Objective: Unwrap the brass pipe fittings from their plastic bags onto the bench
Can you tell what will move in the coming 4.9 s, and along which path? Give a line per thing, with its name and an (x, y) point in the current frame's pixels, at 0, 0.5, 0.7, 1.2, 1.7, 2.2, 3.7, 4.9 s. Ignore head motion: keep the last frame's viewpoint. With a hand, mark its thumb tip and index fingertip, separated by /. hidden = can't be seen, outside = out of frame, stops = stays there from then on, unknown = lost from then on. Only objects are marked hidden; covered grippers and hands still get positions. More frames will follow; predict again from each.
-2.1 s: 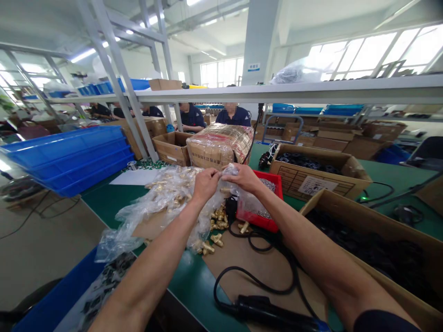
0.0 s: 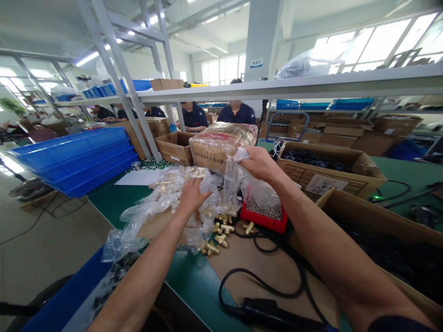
bunch of clear plastic bags: (241, 183) (245, 187) (231, 196) (229, 201) (240, 191) (251, 174) (235, 203) (247, 162)
left hand: (210, 191)/(205, 179) (189, 155)/(191, 160) unknown
right hand: (237, 159)/(239, 163) (253, 163)/(253, 158) (232, 177)/(231, 176) (230, 175)/(228, 172) (230, 170)/(233, 170) (249, 152)/(251, 150) (230, 178)/(232, 184) (247, 130)/(255, 134)

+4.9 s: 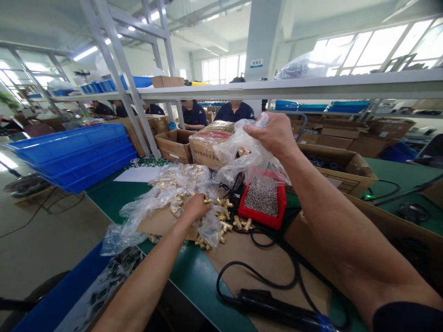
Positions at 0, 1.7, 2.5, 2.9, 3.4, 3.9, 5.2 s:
bunch of clear plastic bags: (246, 159) (222, 207) (240, 171) (229, 202) (211, 223) (238, 190) (214, 201)
brass tee fitting: (242, 152) (217, 182) hidden hidden hidden hidden hidden
left hand: (209, 206)/(205, 203) (215, 188)/(212, 185) (207, 195)/(204, 199) (179, 164)/(179, 171) (179, 170)/(183, 179) (200, 189)/(198, 179) (190, 153)/(188, 156)
right hand: (246, 127)/(254, 132) (219, 178)/(221, 178) (231, 146)/(235, 149) (230, 183)/(222, 177) (210, 178)/(217, 186) (224, 174)/(227, 176) (218, 165)/(221, 171)

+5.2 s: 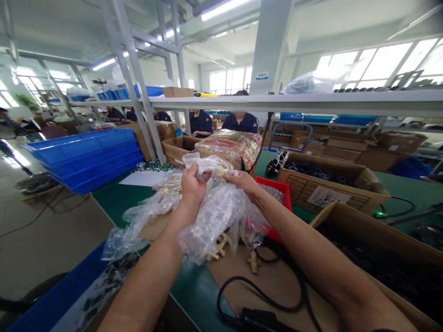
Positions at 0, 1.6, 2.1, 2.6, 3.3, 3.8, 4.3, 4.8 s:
bunch of clear plastic bags: (218, 210) (245, 202) (225, 213) (221, 219) (226, 213) (253, 218) (253, 208) (239, 205)
brass tee fitting: hidden (216, 174) (221, 167) (211, 184) hidden hidden hidden hidden
right hand: (224, 175)/(226, 180) (237, 183)/(238, 177) (222, 179)/(218, 177) (218, 182)/(215, 175) (222, 181)/(223, 184) (230, 202)/(229, 198) (235, 184)/(235, 181) (223, 176)/(231, 181)

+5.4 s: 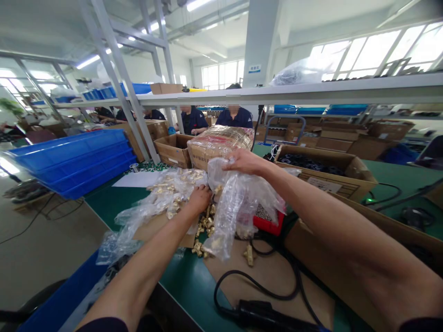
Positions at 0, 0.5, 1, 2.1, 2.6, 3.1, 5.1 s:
bunch of clear plastic bags: (239, 196) (236, 177) (240, 184) (230, 190) (174, 266) outside outside
right hand: (223, 169)/(228, 170) (242, 144)/(239, 142) unknown

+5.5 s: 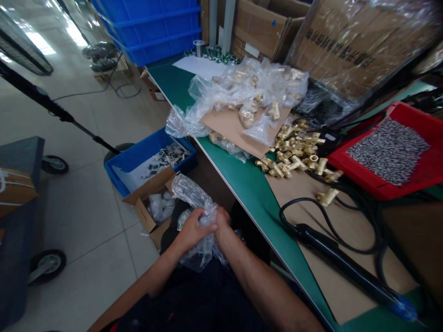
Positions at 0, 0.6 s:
left hand: (215, 226)/(209, 218) (201, 218)/(198, 220)

